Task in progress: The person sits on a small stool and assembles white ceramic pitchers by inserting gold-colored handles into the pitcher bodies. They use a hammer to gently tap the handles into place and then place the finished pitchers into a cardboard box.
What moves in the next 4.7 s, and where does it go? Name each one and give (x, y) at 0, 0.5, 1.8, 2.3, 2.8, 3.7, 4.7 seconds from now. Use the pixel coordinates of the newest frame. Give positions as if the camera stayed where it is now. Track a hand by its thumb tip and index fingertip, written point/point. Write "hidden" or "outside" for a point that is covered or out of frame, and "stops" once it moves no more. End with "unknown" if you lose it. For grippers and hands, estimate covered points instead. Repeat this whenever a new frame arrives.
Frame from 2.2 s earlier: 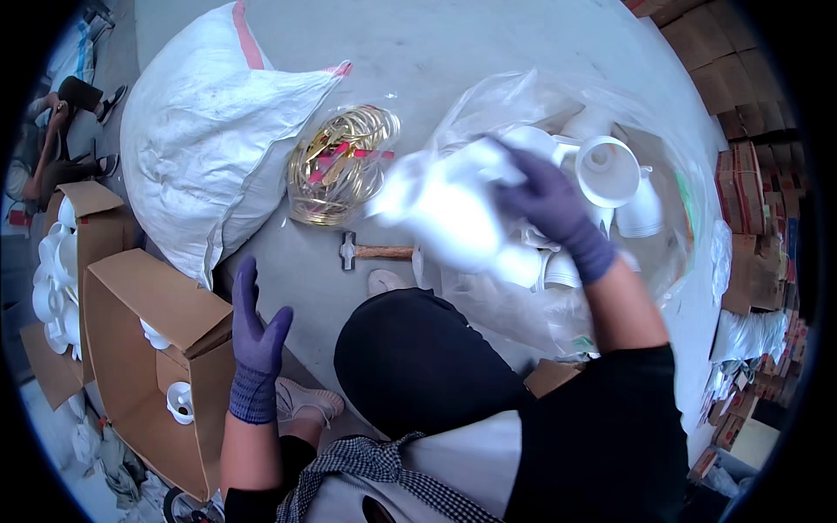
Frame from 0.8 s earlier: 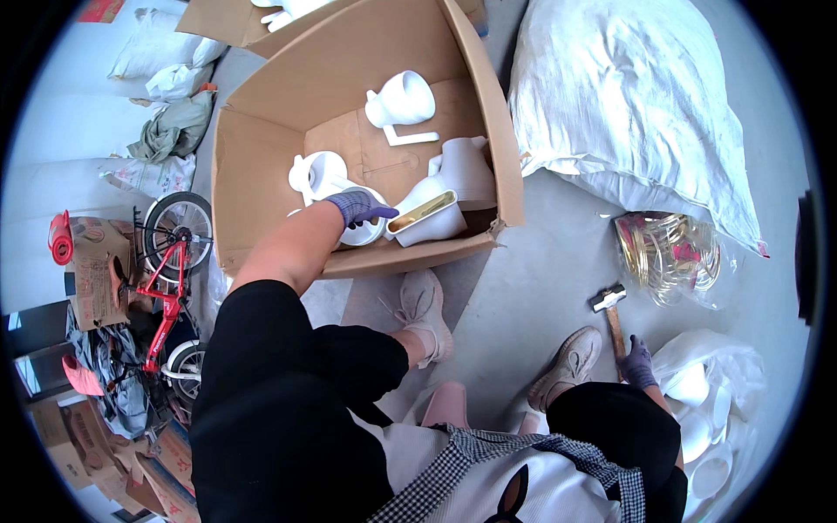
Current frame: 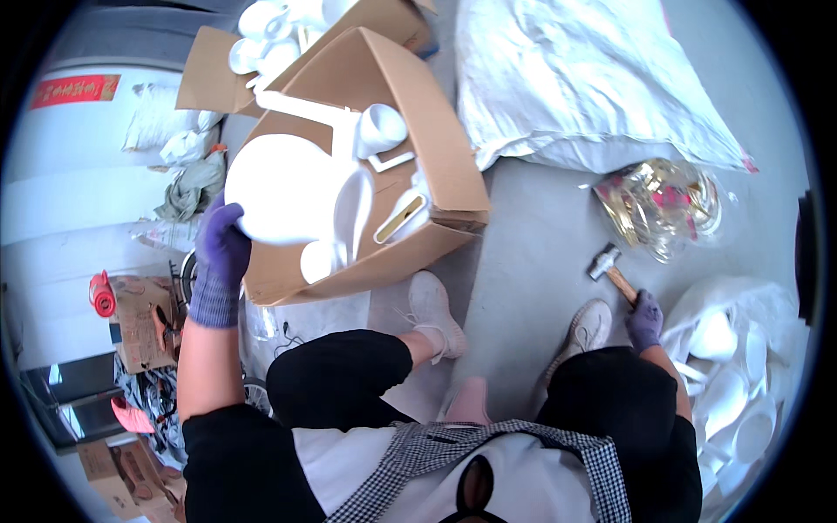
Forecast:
hammer with wooden handle: (619, 280) (635, 285) (599, 266) (607, 279) (627, 293) stops
white pitcher: (288, 183) (544, 297) (531, 246) (527, 242) (503, 255) (508, 241) (725, 438)
red and gold trim strip: hidden hidden hidden (572, 246) (573, 249) (685, 217) hidden
left hand: (249, 201)/(273, 173) (537, 309)/(549, 299) (554, 280)/(547, 235) (551, 269)/(531, 219) (500, 262)/(470, 221) (513, 264)/(473, 226) (532, 318)/(538, 263)
right hand: (636, 312)/(641, 300) (629, 329)/(629, 320) (596, 300)/(604, 305) (612, 313)/(622, 318) (577, 280)/(586, 255) (703, 217)/(702, 200) (703, 450)/(745, 436)

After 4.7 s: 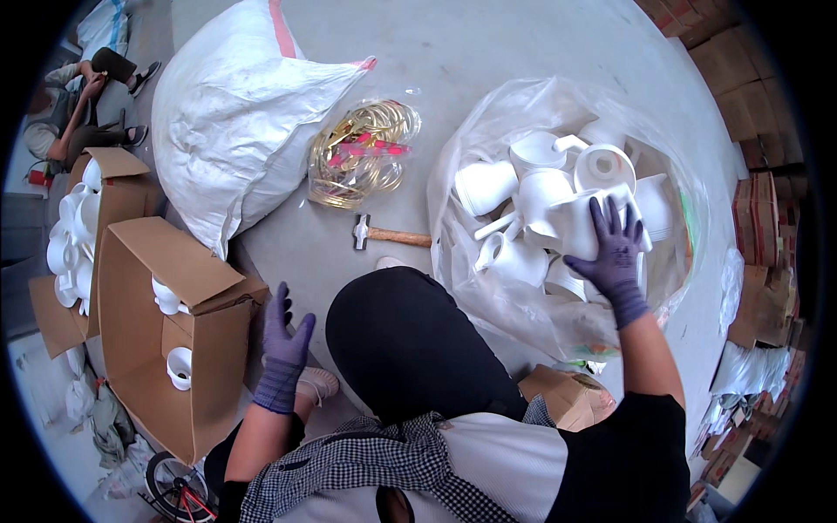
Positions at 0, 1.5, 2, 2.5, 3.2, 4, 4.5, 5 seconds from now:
large clear plastic bag of pitchers: (565, 216) (620, 214) (576, 220) (673, 174) (625, 217) (575, 234) (580, 232) (500, 198)
left hand: (312, 318)/(284, 283) (571, 179)/(578, 181) (469, 209)/(459, 206) (599, 98)/(595, 101) (552, 157)/(550, 149) (442, 269)/(437, 250) (340, 276)/(346, 253) (185, 370)/(186, 363)
right hand: (585, 251)/(609, 198) (726, 309)/(725, 318) (688, 329)/(684, 332) (757, 253)/(753, 240) (679, 257)/(701, 225) (567, 328)/(550, 313) (583, 318)/(580, 318) (466, 252)/(460, 222)

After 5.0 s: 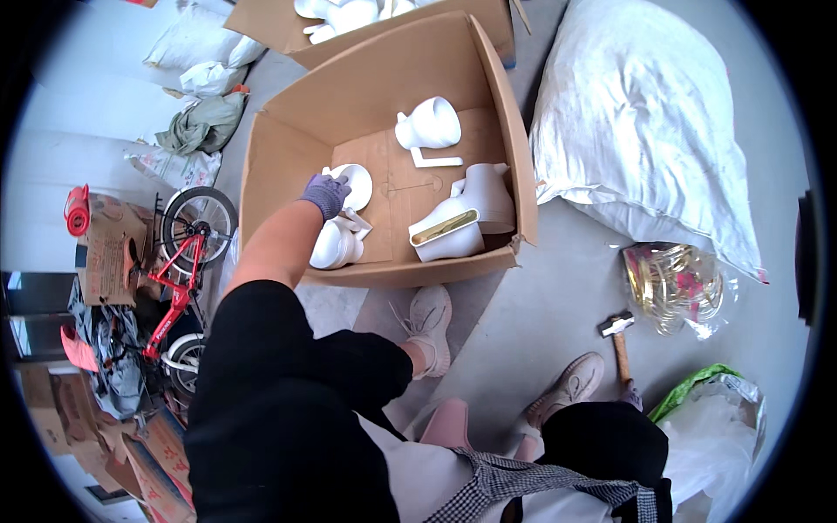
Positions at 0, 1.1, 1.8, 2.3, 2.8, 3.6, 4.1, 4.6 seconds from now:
hammer with wooden handle: (620, 348) (616, 332) (588, 337) (582, 328) (607, 348) (611, 356) stops
white pitcher: (349, 187) (562, 316) (553, 300) (547, 292) (561, 297) (564, 366) (561, 352) (707, 411)
red and gold trim strip: hidden hidden hidden hidden hidden (605, 368) (705, 287) (696, 309)
left hand: (341, 196)/(348, 190) (569, 289)/(560, 281) unknown
right hand: (614, 402)/(634, 380) (611, 376)/(614, 369) (590, 365)/(592, 372) (588, 364)/(590, 367) (617, 364)/(634, 355) (638, 339)/(639, 337) (735, 310)/(733, 305) (710, 429)/(757, 396)

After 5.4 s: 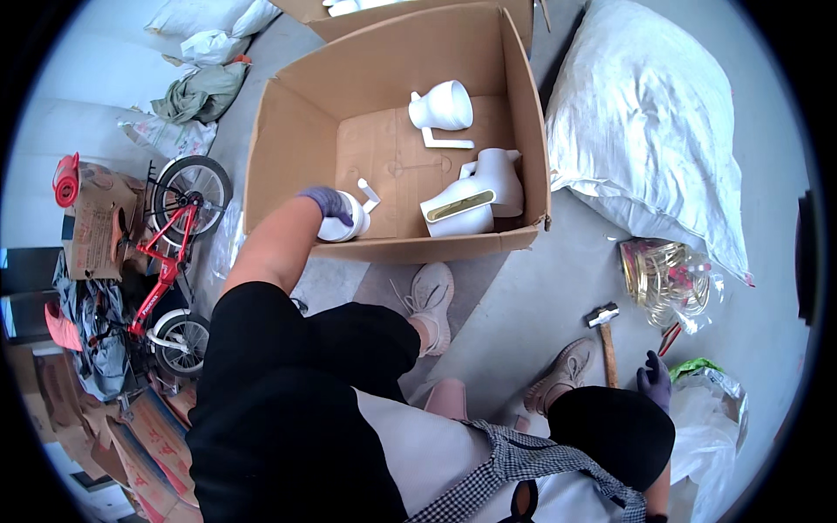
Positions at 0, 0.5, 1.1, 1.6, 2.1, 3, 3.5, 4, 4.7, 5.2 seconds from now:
hammer with wooden handle: (607, 343) (601, 334) (608, 334) (595, 313) (587, 315) (590, 314) (587, 312) (608, 328) (607, 326) (606, 321)
white pitcher: (341, 217) (334, 135) (542, 286) (544, 287) (541, 286) (543, 281) (542, 284) (542, 286) (526, 309) (527, 300)
left hand: (353, 226)/(340, 212) (309, 126)/(304, 121) (570, 265)/(555, 259) (577, 264)/(566, 262) (575, 261)/(562, 258) (574, 255)/(560, 251) (575, 256)/(562, 251) (565, 257)/(550, 252) (551, 295)/(548, 305) (515, 261)/(505, 268)
right hand: (641, 373)/(651, 354) (603, 374)/(615, 357) (602, 365)/(607, 370) (594, 338)/(595, 349) (586, 345)/(589, 351) (589, 341)/(592, 346) (586, 340)/(589, 346) (604, 355)/(610, 363) (600, 350)/(598, 358) (599, 348)/(598, 358)

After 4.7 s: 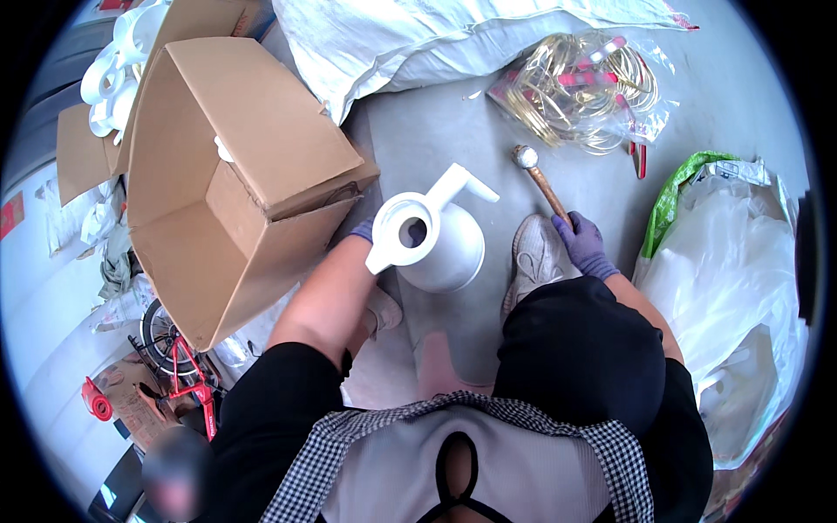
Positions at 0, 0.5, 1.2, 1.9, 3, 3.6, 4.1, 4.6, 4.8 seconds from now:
hammer with wooden handle: (545, 188) (535, 186) (508, 190) (501, 200) hidden hidden (575, 219) stops
white pitcher: (432, 241) (444, 217) (429, 173) (430, 178) (471, 309) (374, 492) (393, 324) (389, 285) (389, 285)
red and gold trim strip: hidden hidden hidden hidden (533, 221) (516, 389) (691, 151) (576, 174) (547, 257)
white pitcher handle piece: hidden hidden hidden hidden hidden hidden (663, 249) (561, 256) (523, 298)
left hand: (440, 212)/(449, 221) (398, 196)/(401, 206) (457, 206)/(429, 156) (461, 213)/(433, 160) (453, 290)/(427, 176) (428, 399)/(397, 322) (401, 267)/(389, 201) (582, 274)/(575, 220) (496, 288)/(557, 279)
right hand: (555, 219)/(565, 225) (549, 221)/(561, 227) (529, 220)/(544, 225) (525, 226)/(539, 226) (506, 263)/(511, 218) (481, 403)/(499, 359) (739, 77)/(681, 89) (622, 110)/(552, 123) (602, 223)/(589, 172)

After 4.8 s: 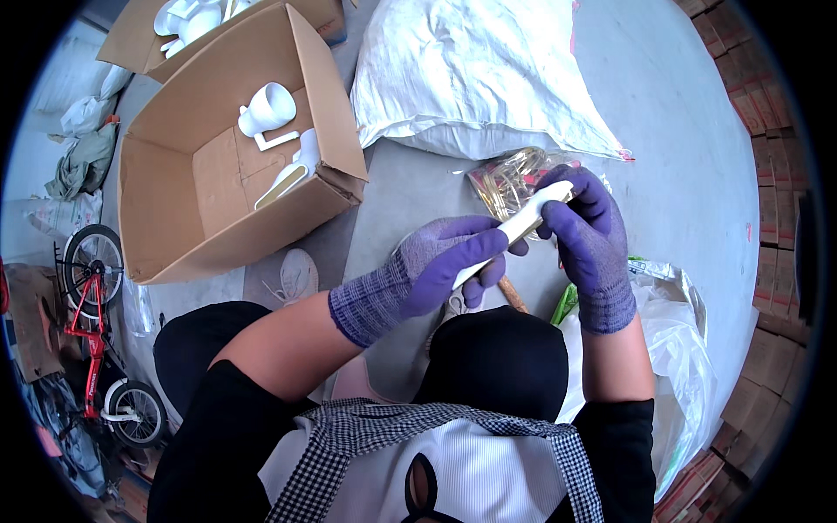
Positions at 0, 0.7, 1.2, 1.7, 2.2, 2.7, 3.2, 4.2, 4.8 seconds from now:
hammer with wooden handle: (510, 293) (510, 293) (510, 293) (510, 293) (510, 293) (510, 293) (510, 293) (488, 265) (492, 259)
white pitcher: (401, 245) (401, 245) (426, 262) (439, 271) (457, 247) (658, 430) (608, 439) hidden hidden
white pitcher: (267, 111) (267, 111) (267, 111) (267, 111) (267, 111) (267, 111) (267, 111) (186, 116) (412, 234)
red and gold trim strip: (521, 225) (623, 285) (597, 442) (566, 183) hidden hidden hidden hidden hidden
white pitcher handle piece: (513, 231) (493, 218) (678, 432) hidden hidden hidden hidden hidden hidden
left hand: (499, 227)/(516, 253) (489, 221)/(494, 229) (698, 347)/(680, 319) (431, 301)/(437, 252) (445, 277)/(445, 216) (467, 258)/(499, 190) (295, 227)/(304, 184) (122, 119)/(125, 113) (434, 221)/(427, 201)
right hand: (549, 206)/(546, 191) (685, 280)/(681, 275) (585, 439)/(601, 433) (589, 183)/(582, 184) (453, 265)/(470, 231) (672, 433)/(676, 410) (621, 394)/(628, 395) (504, 295)/(509, 287) (493, 293)/(495, 291)

